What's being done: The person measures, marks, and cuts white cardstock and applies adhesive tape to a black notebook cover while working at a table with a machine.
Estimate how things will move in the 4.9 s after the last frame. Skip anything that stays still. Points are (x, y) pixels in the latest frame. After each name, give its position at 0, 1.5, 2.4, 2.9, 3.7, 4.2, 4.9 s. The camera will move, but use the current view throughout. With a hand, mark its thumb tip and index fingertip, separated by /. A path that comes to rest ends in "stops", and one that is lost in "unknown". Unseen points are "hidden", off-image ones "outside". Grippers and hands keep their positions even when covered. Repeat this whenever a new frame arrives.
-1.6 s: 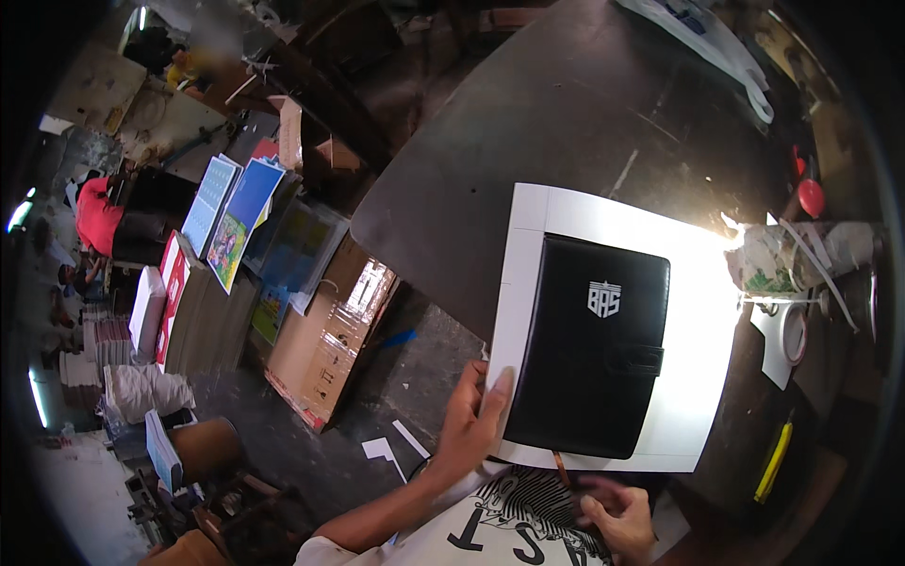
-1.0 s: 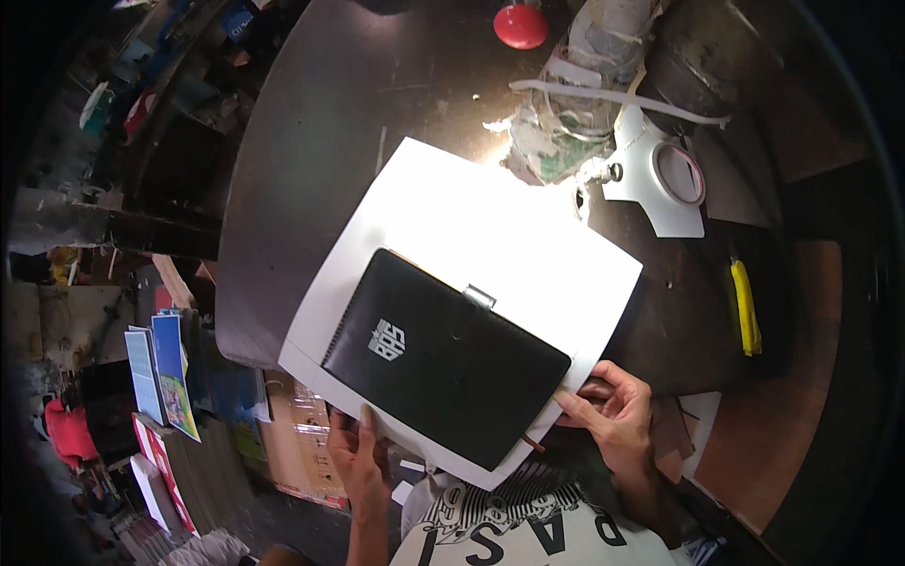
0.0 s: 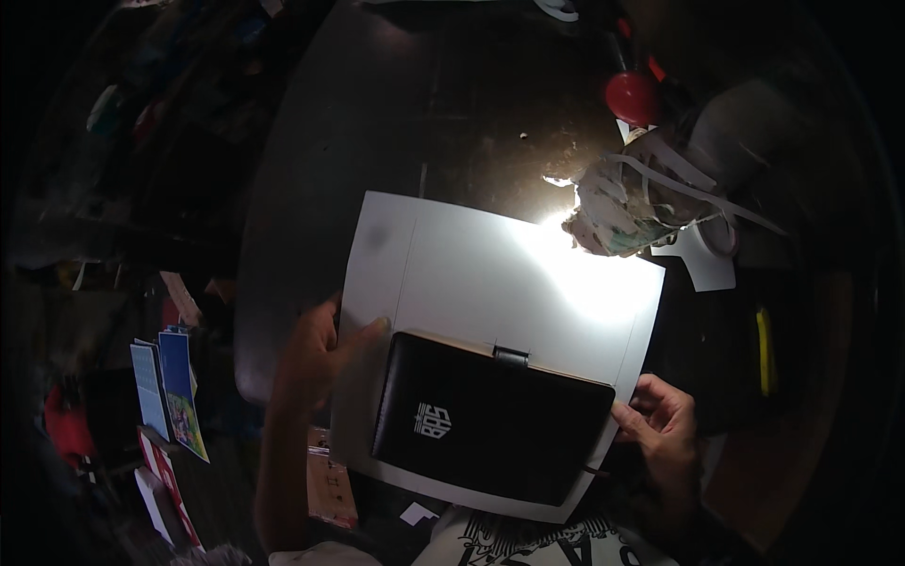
white cardstock frame with cut-out window: (512, 337) (506, 356) (502, 358) (509, 354) (496, 346) (492, 323) (499, 314)
black notebook with logo: (489, 420) (486, 430) (485, 430) (487, 429) (481, 429) (479, 409) (483, 400)
left hand: (384, 323)/(379, 298) (372, 327)/(368, 312) (367, 328)/(363, 312) (375, 326)/(371, 312) (359, 323)/(360, 308) (361, 301)/(358, 280) (370, 304)/(370, 287)
right hand: (615, 409)/(613, 392) (620, 428)/(623, 409) (615, 425)/(618, 407) (621, 423)/(623, 405) (611, 404)/(611, 390) (595, 384)/(594, 374) (598, 369)/(599, 356)

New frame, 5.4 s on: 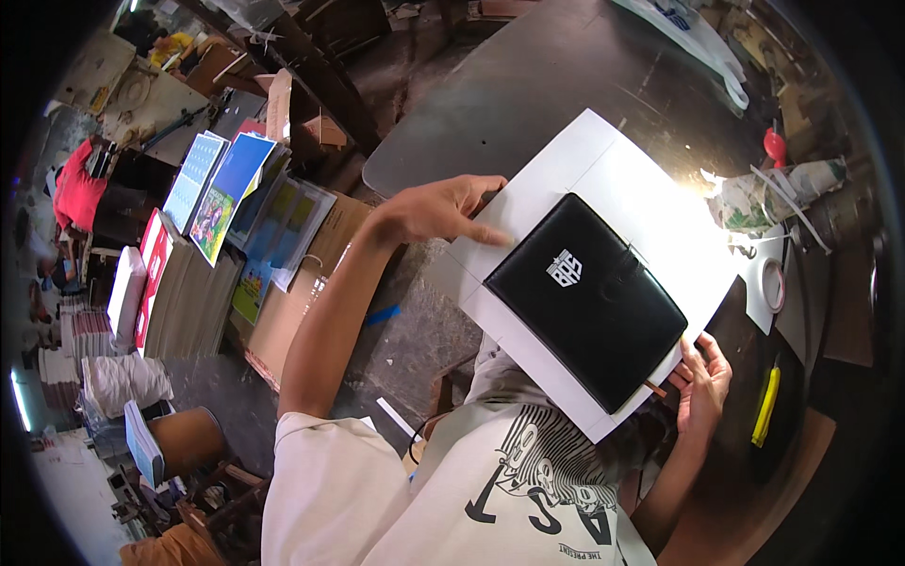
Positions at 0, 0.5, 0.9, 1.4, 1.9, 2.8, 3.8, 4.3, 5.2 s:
white cardstock frame with cut-out window: (642, 245) (639, 241) (634, 243) (622, 256) (620, 266) (616, 233) (598, 225) (644, 223) (614, 234)
black notebook with logo: (591, 301) (587, 300) (585, 302) (614, 295) (614, 277) (582, 292) (628, 292) (779, 330) hidden
yellow utility knife: (766, 403) (766, 403) (766, 403) (766, 403) (766, 403) (766, 403) (766, 403) (766, 403) (711, 298)
left hand: (514, 245)/(527, 200) (493, 277)/(499, 221) (484, 267)/(485, 225) (505, 206)/(501, 187) (547, 194)/(537, 174) (516, 168)/(511, 154) (454, 257)/(463, 245) (502, 159)/(500, 99) (544, 182)/(573, 130)
right hand: (686, 342)/(688, 332) (686, 341)/(688, 332) (681, 343)/(683, 333) (671, 356)/(672, 346) (670, 365)/(672, 356) (672, 327)/(671, 319) (621, 288)/(638, 291) (810, 351)/(809, 357) (700, 322)/(697, 317)

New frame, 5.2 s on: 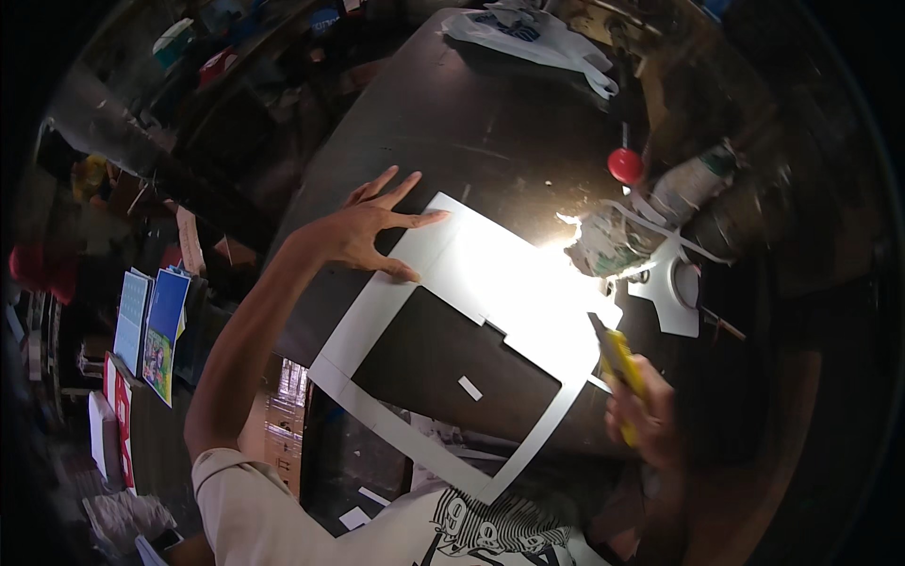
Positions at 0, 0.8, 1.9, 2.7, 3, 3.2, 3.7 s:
white cardstock frame with cut-out window: (501, 317) (509, 322) (494, 338) (496, 332) (496, 329) (490, 328) (499, 329)
yellow utility knife: (619, 362) (447, 248) (614, 418) (600, 356) (653, 335) (659, 395) (712, 400)
white cardstock offcut strip: hidden hidden hidden (538, 321) (585, 301) (585, 354) (245, 424)
right hand: (611, 390)/(610, 380) (466, 271)/(472, 245) (631, 448)/(634, 436) (581, 384)/(605, 392) (645, 347)/(654, 360) (628, 419)/(639, 426) (704, 416)/(715, 404)

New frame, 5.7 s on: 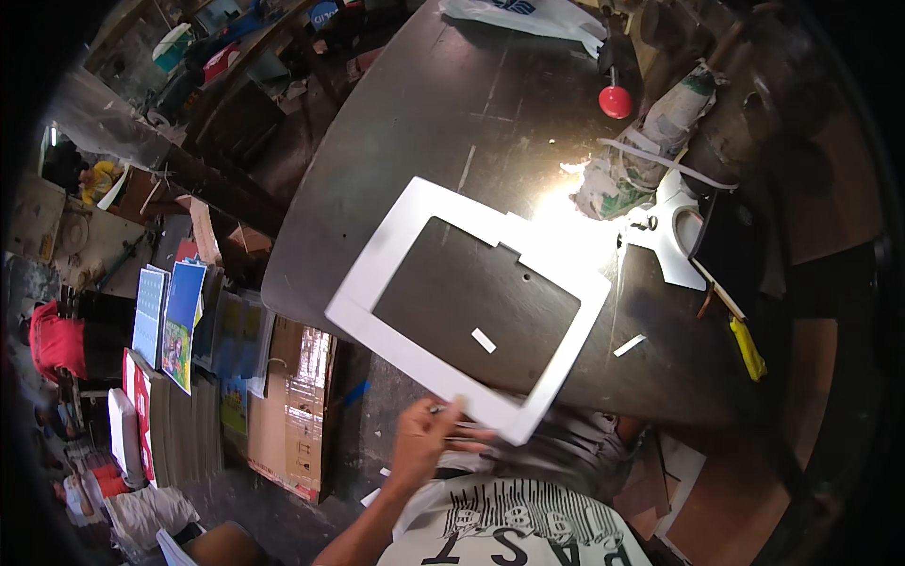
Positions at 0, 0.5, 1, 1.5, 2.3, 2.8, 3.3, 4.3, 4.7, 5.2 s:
white cardstock frame with cut-out window: (518, 238) (536, 224) (553, 225) stops
black notebook with logo: (731, 252) (731, 252) (731, 252) (731, 252) (731, 252) (731, 252) (731, 252) (773, 214) (749, 209) (732, 192)
steel ruler: hidden (561, 349) (571, 361) (561, 319) (585, 380) (575, 391) (583, 392) (607, 361) stops
tan cardboard sheet: hidden hidden hidden hidden hidden hidden hidden (810, 294) (810, 294) (759, 266)
left hand: (451, 398)/(457, 399) (442, 344)/(398, 297) (458, 347)/(427, 297) (476, 344)/(431, 297) (468, 369)/(448, 340) (452, 367)/(443, 339) (444, 357)/(437, 334) (507, 355)/(510, 308) (475, 334)/(476, 288) (464, 332)/(469, 280)

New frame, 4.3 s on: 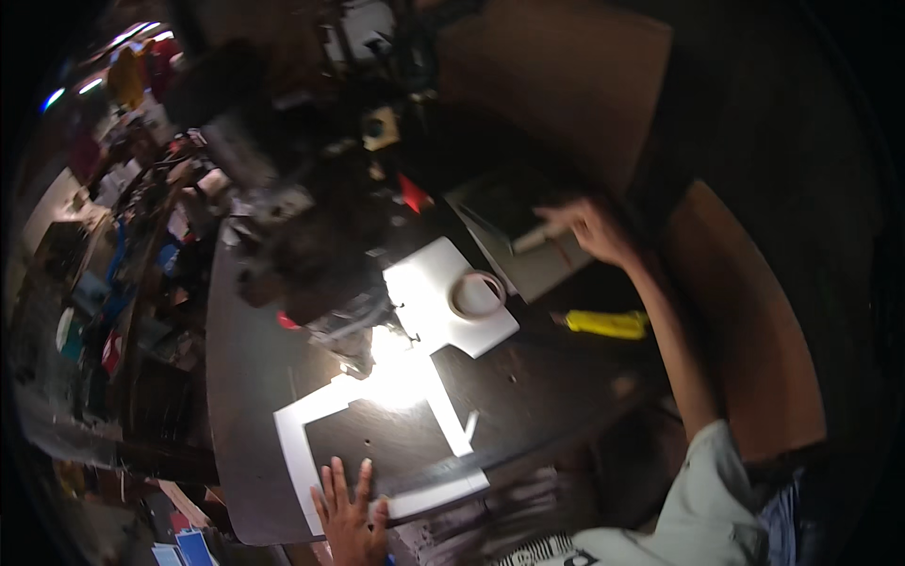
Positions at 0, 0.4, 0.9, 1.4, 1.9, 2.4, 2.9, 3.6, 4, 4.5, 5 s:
white cardstock frame with cut-out window: (348, 391) (348, 391) (348, 391) (348, 391) (348, 391) (348, 391) (348, 391) (348, 391) (339, 410) stops
black notebook with logo: (512, 207) (496, 222) (470, 228) (412, 229) hidden hidden hidden hidden hidden (411, 270) (411, 270)
yellow utility knife: (604, 324) (604, 324) (604, 324) (604, 324) (585, 329) (576, 303) (591, 308) stops
orange and white pen: hidden hidden hidden hidden hidden hidden hidden (474, 477) (511, 448) (500, 471) (500, 467)
tan cardboard sheet: (540, 266) (540, 266) (513, 276) (473, 223) (470, 261) stops
notched white card piece: (441, 297) (441, 297) (441, 297) (401, 317) (314, 367) stops
roll of adhesive tape: (477, 296) (477, 296) (477, 296) (396, 304) hidden hidden hidden hidden hidden hidden hidden
left hand: (381, 506)/(363, 472) (355, 504)/(335, 473) (347, 507)/(324, 473) (351, 505)/(328, 474) (370, 491)/(328, 456) (276, 383)/(248, 359) (251, 146)/(256, 128) (394, 532)/(380, 502) (417, 500)/(348, 469) (401, 496)/(372, 466) (398, 493)/(368, 464)
right hand: (556, 226)/(531, 216) (540, 234)/(528, 225) (498, 263)/(539, 218) (487, 202)/(488, 200) (578, 366)/(578, 312) (577, 316)/(581, 286) (555, 356)/(566, 339) (449, 493)/(442, 490) (480, 469)/(485, 455) (462, 485)/(465, 477) (459, 485)/(467, 476)

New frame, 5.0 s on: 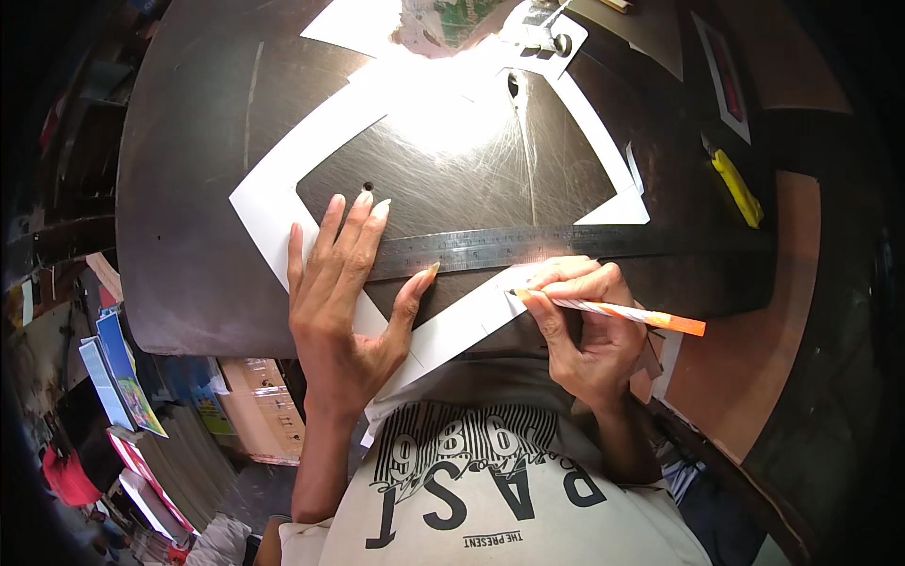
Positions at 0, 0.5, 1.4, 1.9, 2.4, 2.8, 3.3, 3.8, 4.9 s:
white cardstock frame with cut-out window: (371, 96) (377, 95) (423, 167) (377, 199) (384, 190) (382, 183) (382, 183) (382, 183) (350, 186)
steel ruler: (559, 242) (559, 242) (594, 204) (608, 294) (612, 277) (597, 260) (583, 277) (590, 294) (590, 203)
orange and white pen: (608, 308) (620, 309) (738, 326) (734, 341) (737, 308) (729, 300) (729, 307) (725, 311) (742, 297)
left hand: (415, 274)/(387, 210) (411, 274)/(378, 212) (531, 430)/(545, 411) (449, 345)/(393, 274) (457, 343)/(404, 270) (385, 377)/(328, 331) (420, 356)/(402, 305) (421, 351)/(410, 301) (420, 344)/(409, 294)
right hand: (527, 300)/(550, 293) (536, 295)/(559, 288) (712, 297)/(721, 309) (715, 318)/(734, 331) (710, 292)/(738, 284) (705, 286)/(727, 274) (695, 292)/(727, 292) (690, 298)/(727, 308) (714, 270)/(735, 291)

